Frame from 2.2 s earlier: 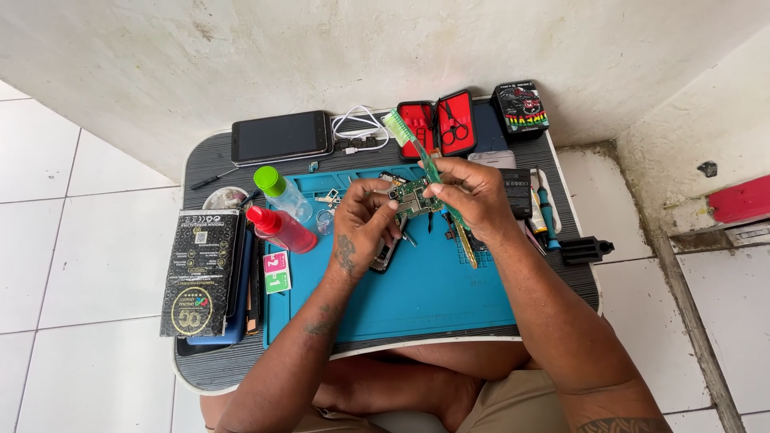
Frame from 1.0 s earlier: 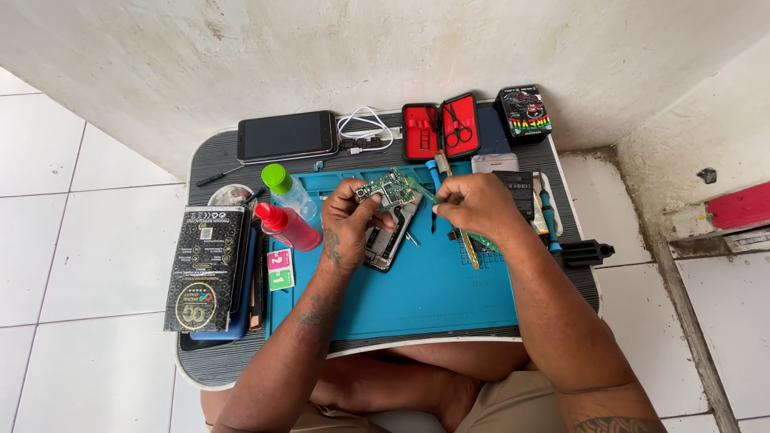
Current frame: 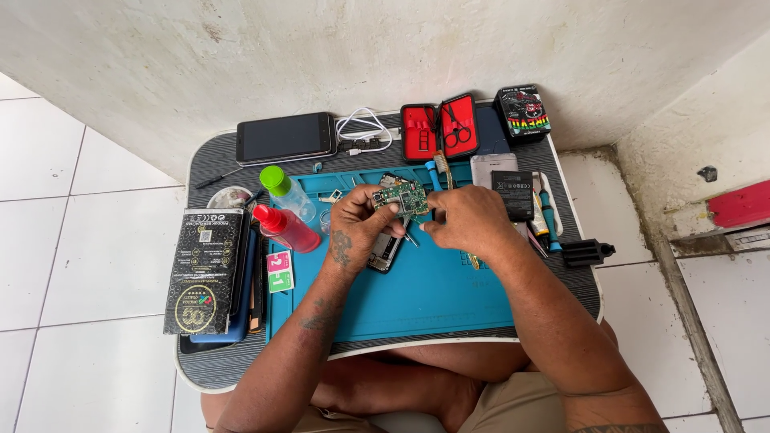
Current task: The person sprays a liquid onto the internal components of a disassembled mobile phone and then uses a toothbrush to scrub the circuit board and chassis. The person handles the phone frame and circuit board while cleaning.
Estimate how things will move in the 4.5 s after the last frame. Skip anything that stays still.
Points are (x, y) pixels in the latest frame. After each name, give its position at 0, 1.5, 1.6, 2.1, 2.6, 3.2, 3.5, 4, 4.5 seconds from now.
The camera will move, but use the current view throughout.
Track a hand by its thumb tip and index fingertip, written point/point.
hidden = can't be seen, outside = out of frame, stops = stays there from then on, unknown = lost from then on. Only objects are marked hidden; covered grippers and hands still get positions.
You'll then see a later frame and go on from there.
left hand: (395, 206)/(395, 199) (393, 205)/(396, 199) (391, 203)/(395, 200) (391, 207)/(395, 204) (394, 210)/(397, 202) (386, 200)/(390, 191) (384, 199)/(386, 188) (379, 196)/(379, 183) (375, 198)/(380, 189)
right hand: (432, 223)/(424, 208) (432, 191)/(436, 203) (431, 192)/(436, 205) (433, 192)/(432, 202) (434, 188)/(430, 195) (427, 196)/(426, 200) (426, 196)/(424, 200) (425, 196)/(418, 191) (432, 193)/(410, 189)

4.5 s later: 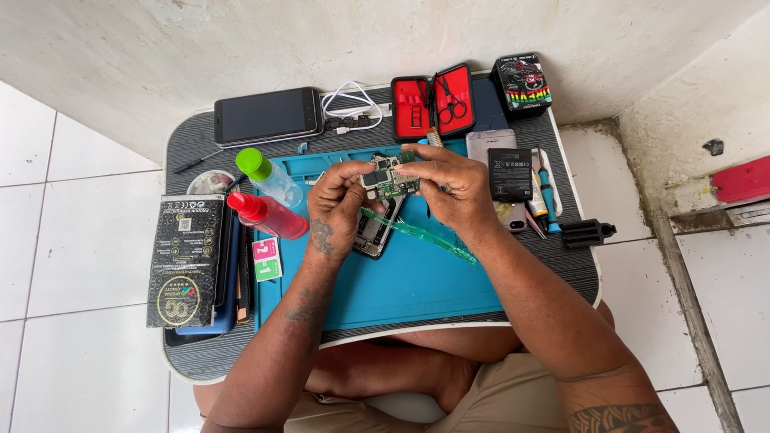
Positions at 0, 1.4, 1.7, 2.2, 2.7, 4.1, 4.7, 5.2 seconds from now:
left hand: (364, 179)/(370, 169) (375, 186)/(379, 167) (379, 183)/(382, 176) (377, 182)/(381, 188) (374, 182)/(378, 187) (392, 197)/(390, 208) (397, 199)/(399, 199) (395, 189)/(398, 204)
right hand: (424, 173)/(401, 169) (414, 174)/(403, 166) (415, 179)/(411, 167) (412, 183)/(407, 165) (408, 183)/(402, 165) (415, 173)/(412, 181) (405, 184)/(404, 187) (411, 180)/(416, 192)

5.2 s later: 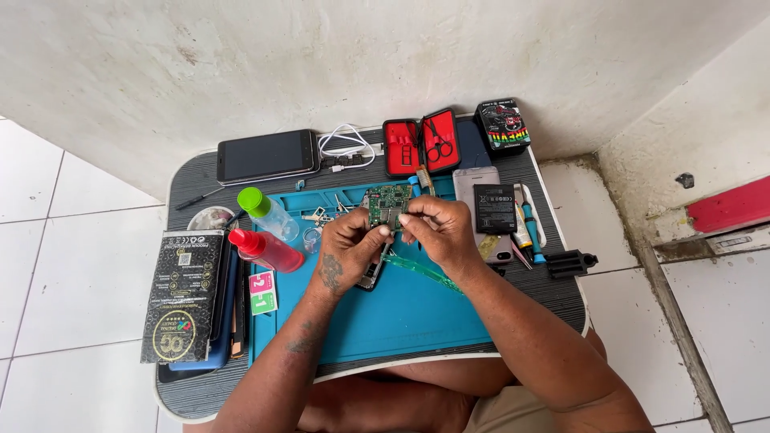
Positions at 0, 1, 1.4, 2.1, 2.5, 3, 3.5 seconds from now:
green phone circuit board: (387, 206) (403, 184) (385, 185) (392, 193) (395, 194) (391, 200) (401, 193)
left hand: (386, 224)/(390, 238) (387, 193)/(391, 197) (370, 194)/(373, 201) (378, 203)/(380, 208) (380, 205)/(379, 210) (375, 201)/(372, 194) (384, 201)/(383, 205)
right hand: (401, 215)/(406, 226) (416, 196)/(417, 203) (402, 194)/(404, 198) (401, 211)/(412, 231) (403, 213)/(413, 233) (403, 216)/(417, 231) (424, 189)/(418, 198)

